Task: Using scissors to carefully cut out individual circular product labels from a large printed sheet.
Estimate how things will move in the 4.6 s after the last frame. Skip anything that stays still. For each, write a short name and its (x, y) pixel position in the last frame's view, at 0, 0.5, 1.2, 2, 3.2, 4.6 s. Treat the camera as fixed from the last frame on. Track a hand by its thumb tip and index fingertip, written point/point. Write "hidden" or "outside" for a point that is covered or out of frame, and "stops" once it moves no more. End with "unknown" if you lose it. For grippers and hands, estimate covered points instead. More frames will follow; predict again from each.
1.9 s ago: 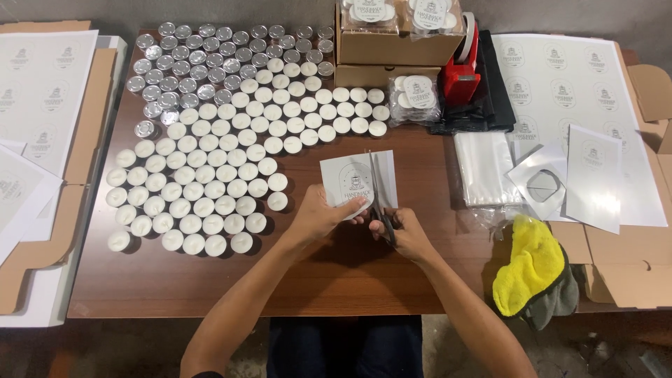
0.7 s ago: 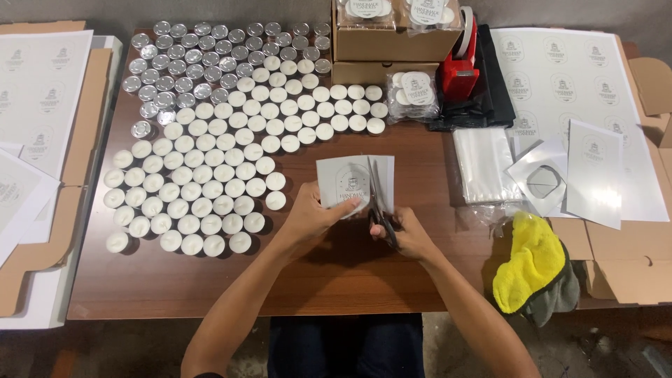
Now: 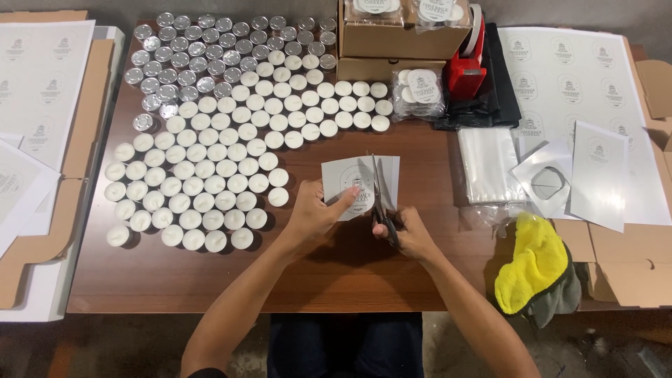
printed paper label: (357, 188) (355, 188) (356, 189) (331, 171) (354, 193) (351, 199)
left hand: (363, 191)/(363, 191) (360, 194)/(361, 184) (359, 193)/(359, 189) (340, 171)/(335, 172) (358, 203)/(359, 199) (351, 209)/(352, 205)
right hand: (366, 228)/(377, 231) (367, 228)/(380, 233) (367, 229)/(381, 233) (386, 234)/(396, 242) (375, 235)/(389, 237) (378, 241)/(392, 240)

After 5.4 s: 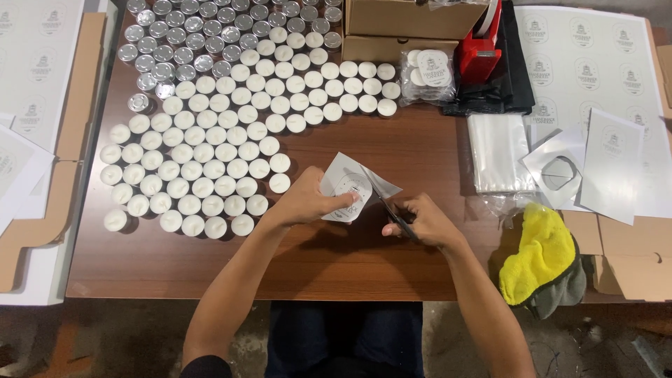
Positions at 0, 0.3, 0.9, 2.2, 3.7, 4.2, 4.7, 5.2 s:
printed paper label: (353, 190) (351, 186) (347, 165) (346, 169) (344, 178) (343, 181) (352, 170) (347, 168)
left hand: (354, 199)/(354, 200) (358, 194)/(356, 196) (365, 168)/(364, 162) (368, 178)/(366, 178) (363, 190)/(360, 187) (359, 194)/(357, 188) (358, 176)/(353, 177) (368, 171)/(362, 179)
right hand: (383, 234)/(399, 232) (377, 230)/(394, 229) (363, 215)/(379, 221) (367, 219)/(381, 224) (367, 227)/(383, 229) (366, 230)/(386, 231) (368, 220)/(382, 223) (363, 220)/(382, 222)

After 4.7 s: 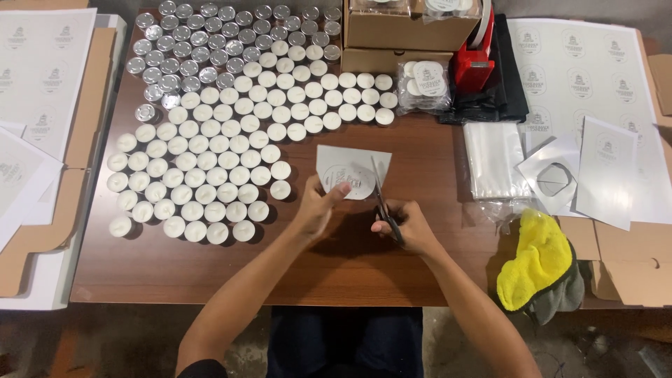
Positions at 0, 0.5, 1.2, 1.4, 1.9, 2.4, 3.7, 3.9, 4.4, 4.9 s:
left hand: (355, 183)/(350, 184) (365, 178)/(360, 186) (363, 183)/(360, 187) (363, 185)/(361, 189) (361, 188)/(359, 188) (361, 191)/(358, 195) (359, 177)/(360, 190) stops

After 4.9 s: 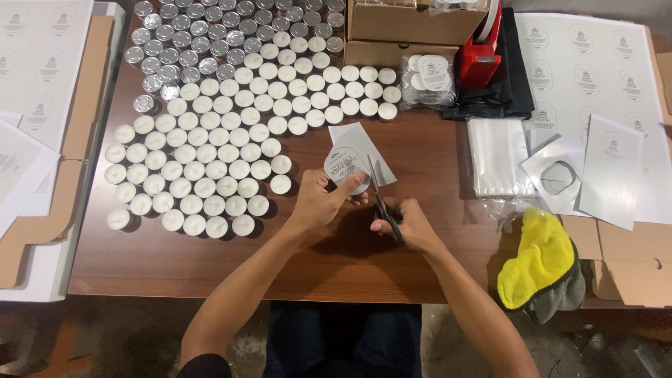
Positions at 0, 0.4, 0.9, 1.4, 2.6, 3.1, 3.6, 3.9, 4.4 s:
printed paper label: (348, 170) (347, 170) (347, 172) (347, 174) (353, 179) (356, 182) (356, 185) (356, 184) (357, 190)
white paper offcut: (368, 148) (367, 148) (367, 149) (368, 152) (374, 159) (378, 162) stops
left hand: (364, 175)/(366, 185) (364, 177)/(366, 187) (365, 175)/(364, 189) (364, 180)/(361, 193) (368, 188)/(364, 202) (368, 191)/(363, 207) (370, 194)/(364, 210) (368, 185)/(362, 199) (365, 180)/(358, 205)

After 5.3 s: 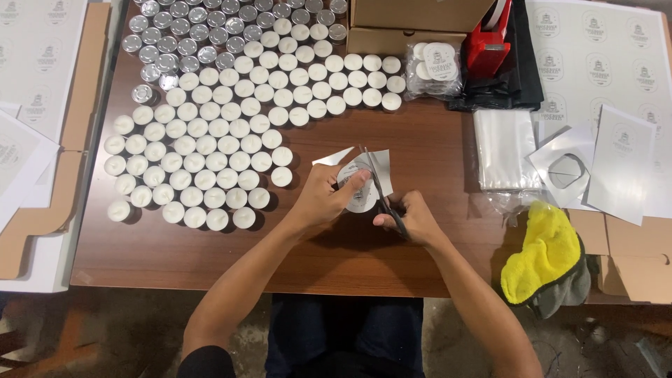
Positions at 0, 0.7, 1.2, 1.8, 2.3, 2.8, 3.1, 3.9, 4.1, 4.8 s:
white paper offcut: (380, 168) (346, 220) (343, 225) (371, 192) (372, 192) (371, 193) (377, 180) (374, 185) (371, 189) (340, 225)
left hand: (367, 179)/(367, 193) (363, 180)/(355, 199) (360, 181)/(355, 198) (359, 184)/(357, 198) (359, 185)/(359, 198) (358, 187)/(357, 201) (372, 173)/(373, 183) (368, 167)/(367, 186) (369, 170)/(367, 188) (364, 176)/(359, 193)

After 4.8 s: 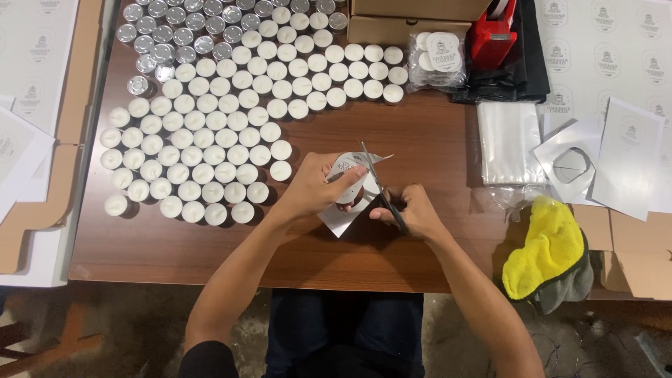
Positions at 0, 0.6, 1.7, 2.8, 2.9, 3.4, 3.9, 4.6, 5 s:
black-handled scissors: (381, 193) (380, 195) (414, 165) (385, 189) stops
white paper offcut: (340, 220) (343, 227) (313, 161) stops
left hand: (365, 170)/(359, 187) (360, 177)/(355, 191) (359, 162)/(360, 183) (364, 161)/(371, 172) (367, 162)/(373, 171) (368, 163)/(374, 172) stops
right hand: (367, 215)/(388, 218) (368, 216)/(390, 219) (391, 178)/(400, 194) (375, 212)/(389, 214) (374, 212)/(390, 214) (373, 211)/(387, 213) (373, 212)/(390, 215) stops

